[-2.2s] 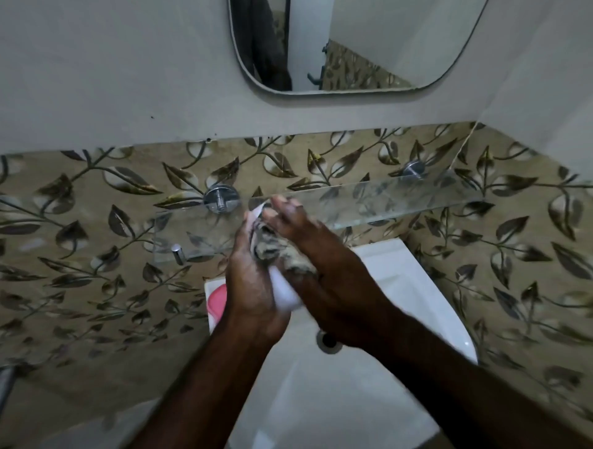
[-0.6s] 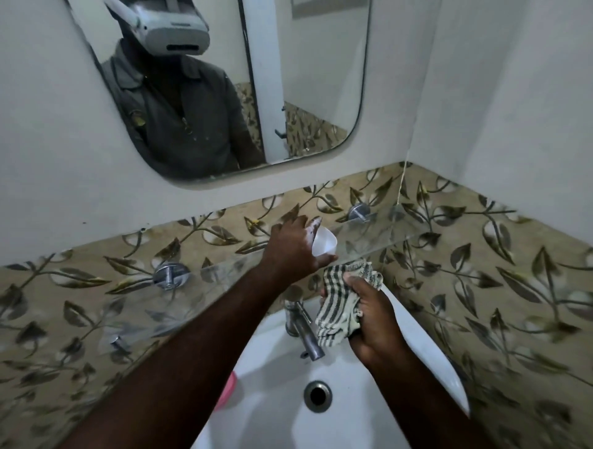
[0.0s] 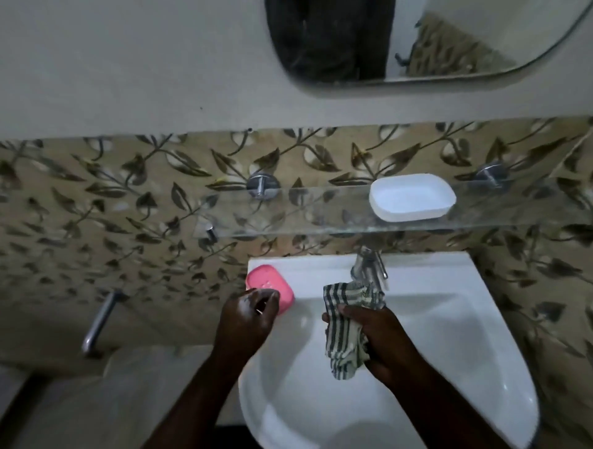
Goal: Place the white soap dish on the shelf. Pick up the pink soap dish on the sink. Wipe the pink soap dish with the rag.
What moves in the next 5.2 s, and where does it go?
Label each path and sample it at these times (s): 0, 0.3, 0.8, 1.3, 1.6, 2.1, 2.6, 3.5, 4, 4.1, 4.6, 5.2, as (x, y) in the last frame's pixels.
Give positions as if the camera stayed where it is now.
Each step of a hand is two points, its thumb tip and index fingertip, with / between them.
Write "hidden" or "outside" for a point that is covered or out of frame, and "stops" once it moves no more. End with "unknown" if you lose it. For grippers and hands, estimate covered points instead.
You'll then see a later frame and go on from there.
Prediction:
striped rag: (348, 324) (316, 307) (303, 298) (338, 313) (340, 332) (387, 309) (335, 319) (296, 320) (302, 341) (318, 317) (345, 305) (293, 292)
pink soap dish: (271, 288) (269, 289) (271, 292) (292, 294) (293, 312) (300, 317) (315, 315) (295, 304) (307, 295) (302, 292) (294, 295) (305, 305)
left hand: (276, 294)/(278, 299) (260, 298)/(260, 303) (260, 299)/(256, 306) (280, 298)/(272, 296) (268, 286)/(305, 288) (271, 287)/(322, 287) (302, 287)/(344, 296) (275, 279)/(322, 289) (279, 264)/(319, 277) (273, 261)/(316, 273) (265, 266)/(313, 267) (285, 272)/(316, 273)
right hand: (338, 311)/(332, 304) (306, 297)/(306, 300) (292, 292)/(291, 292) (320, 303)/(321, 308) (321, 318)/(317, 315) (376, 289)/(369, 277) (325, 323)/(318, 322) (285, 322)/(284, 330) (310, 337)/(304, 337) (318, 321)/(319, 320) (333, 288)/(324, 277) (289, 301)/(289, 293)

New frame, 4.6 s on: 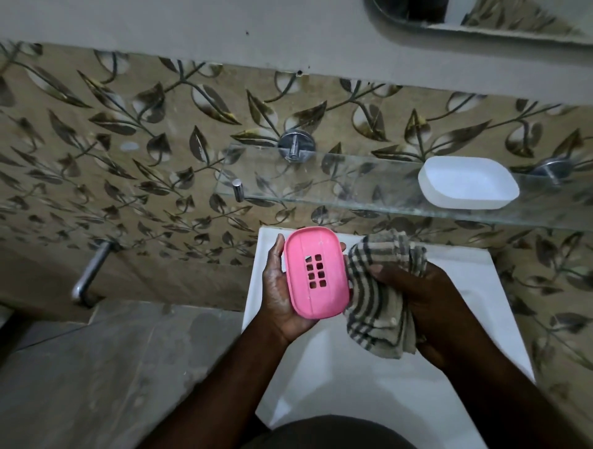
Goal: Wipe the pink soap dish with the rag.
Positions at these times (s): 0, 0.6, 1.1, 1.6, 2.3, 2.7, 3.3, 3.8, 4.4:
striped rag: (383, 292) (324, 269) (328, 246) (338, 255) (346, 271) (348, 245) (335, 295) (384, 274) (324, 247)
pink soap dish: (316, 272) (327, 285) (332, 284) (322, 270) (332, 277) (340, 270) (325, 265) (317, 265) (318, 270)
left hand: (294, 237)/(343, 245) (316, 246)/(348, 252) (331, 243)/(352, 249) (302, 229)/(341, 233) (314, 235)/(355, 243) (321, 226)/(359, 232) (304, 229)/(338, 238) (291, 230)/(336, 238) (300, 226)/(334, 233)
right hand: (373, 272)/(361, 257) (319, 279)/(319, 270) (328, 263)/(324, 249) (330, 257)/(339, 269) (341, 276)/(346, 282) (351, 264)/(347, 229) (336, 306)/(329, 295) (379, 264)/(367, 247) (334, 267)/(326, 237)

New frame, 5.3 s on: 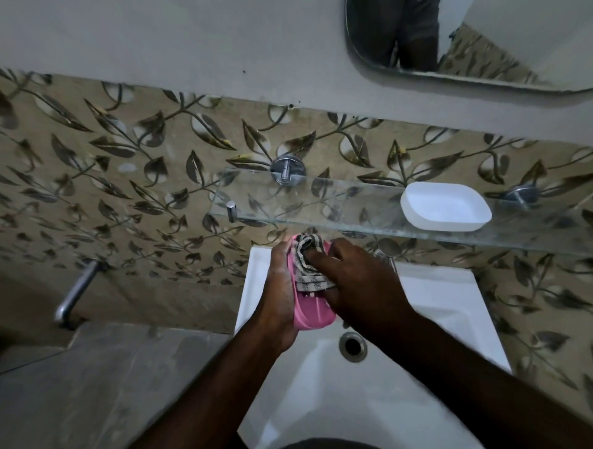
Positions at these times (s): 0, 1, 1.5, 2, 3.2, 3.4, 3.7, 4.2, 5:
striped rag: (310, 266) (323, 273) (341, 308) (378, 294) (299, 333) (293, 282) (300, 328) (303, 292) (308, 313)
pink soap dish: (311, 283) (311, 285) (312, 270) (307, 285) (297, 286) (294, 277) (291, 288) (300, 301) (300, 299)
left hand: (294, 237)/(331, 246) (310, 236)/(330, 254) (297, 234)/(331, 252) (278, 252)/(321, 256) (275, 252)/(316, 267) (272, 244)/(315, 257) (268, 253)/(308, 267) (284, 262)/(320, 269) (283, 260)/(318, 271)
right hand: (312, 282)/(303, 248) (324, 287)/(319, 250) (329, 302)/(308, 300) (375, 285)/(353, 287) (312, 326)/(290, 312) (298, 292)/(286, 260) (322, 328)/(292, 315) (322, 299)/(300, 278) (316, 326)/(312, 310)

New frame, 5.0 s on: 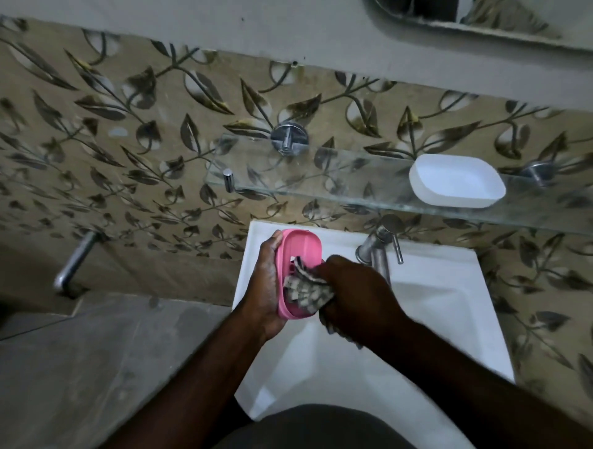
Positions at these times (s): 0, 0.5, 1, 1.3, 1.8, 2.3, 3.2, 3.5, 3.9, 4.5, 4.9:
striped rag: (308, 287) (322, 287) (329, 330) (326, 280) (315, 291) (315, 281) (308, 292) (332, 246) (328, 263) (329, 281) (373, 267)
pink soap dish: (299, 273) (313, 285) (312, 282) (303, 270) (307, 269) (304, 267) (310, 262) (322, 274) (320, 272) (311, 255) (314, 263)
left hand: (283, 233)/(319, 245) (299, 245)/(328, 259) (291, 245)/(322, 254) (304, 240)/(334, 245) (288, 233)/(325, 245) (284, 225)/(325, 240) (296, 225)/(337, 245) (303, 229)/(342, 237) (313, 225)/(336, 240) (303, 223)/(337, 236) (295, 225)/(324, 233)
right hand: (315, 300)/(312, 284) (327, 297)/(321, 278) (314, 308)/(323, 328) (318, 254)/(312, 262) (308, 278)/(306, 286) (323, 304)/(312, 285) (313, 296)/(295, 282) (333, 258)/(324, 251) (331, 273)/(328, 257) (314, 252)/(310, 266) (366, 253)/(360, 251)

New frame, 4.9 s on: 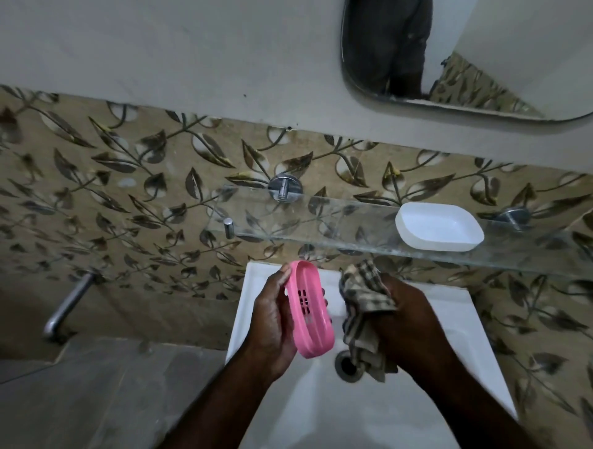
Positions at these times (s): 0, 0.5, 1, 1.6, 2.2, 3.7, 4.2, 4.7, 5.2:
striped rag: (365, 310) (357, 320) (327, 355) (316, 331) (343, 323) (303, 310) (302, 332) (302, 312) (318, 299)
pink soap dish: (309, 307) (306, 314) (293, 306) (302, 303) (294, 311) (308, 307) (304, 314) (304, 309) (309, 315)
left hand: (290, 270)/(318, 276) (285, 271)/(328, 281) (268, 268)/(317, 276) (296, 263)/(313, 282) (288, 282)/(289, 294) (289, 274)/(323, 282) (285, 279)/(314, 290) (287, 276)/(320, 282) (291, 274)/(321, 277)
right hand: (358, 296)/(352, 294) (345, 298)/(338, 297) (310, 331)/(305, 333) (305, 331)/(303, 324) (325, 307)/(328, 304) (311, 315)/(289, 295) (320, 335)/(294, 309) (313, 315)/(293, 292) (328, 302)/(307, 281)

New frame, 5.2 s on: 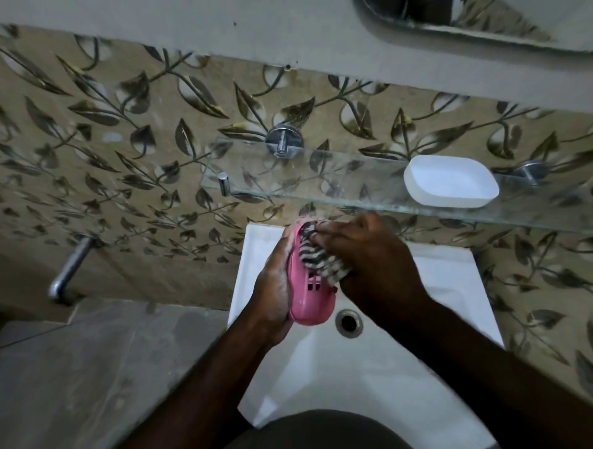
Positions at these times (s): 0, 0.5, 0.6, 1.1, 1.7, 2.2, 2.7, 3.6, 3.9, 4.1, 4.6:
striped rag: (321, 256) (294, 286) (304, 277) (302, 272) (341, 266) (325, 244) (320, 254) (317, 248) (324, 247) (302, 266) (327, 250)
pink soap dish: (311, 274) (302, 271) (304, 274) (306, 274) (298, 264) (310, 275) (305, 270) (304, 269) (306, 270) stops
left hand: (292, 232)/(324, 235) (282, 232)/(320, 246) (286, 234)/(321, 244) (284, 235)/(320, 242) (273, 227)/(312, 224) (295, 230)/(318, 232) (291, 225)/(316, 231) (283, 224)/(322, 228) (291, 223)/(325, 232) (285, 225)/(324, 236) (283, 221)/(317, 233)
right hand: (331, 259)/(309, 239) (305, 297)/(288, 272) (312, 280)/(293, 257) (305, 281)/(290, 258) (330, 248)/(320, 232) (327, 243)/(317, 219) (329, 250)/(314, 246) (315, 241)/(305, 222) (323, 241)/(311, 225) (300, 265)/(289, 255) (329, 249)/(319, 225)

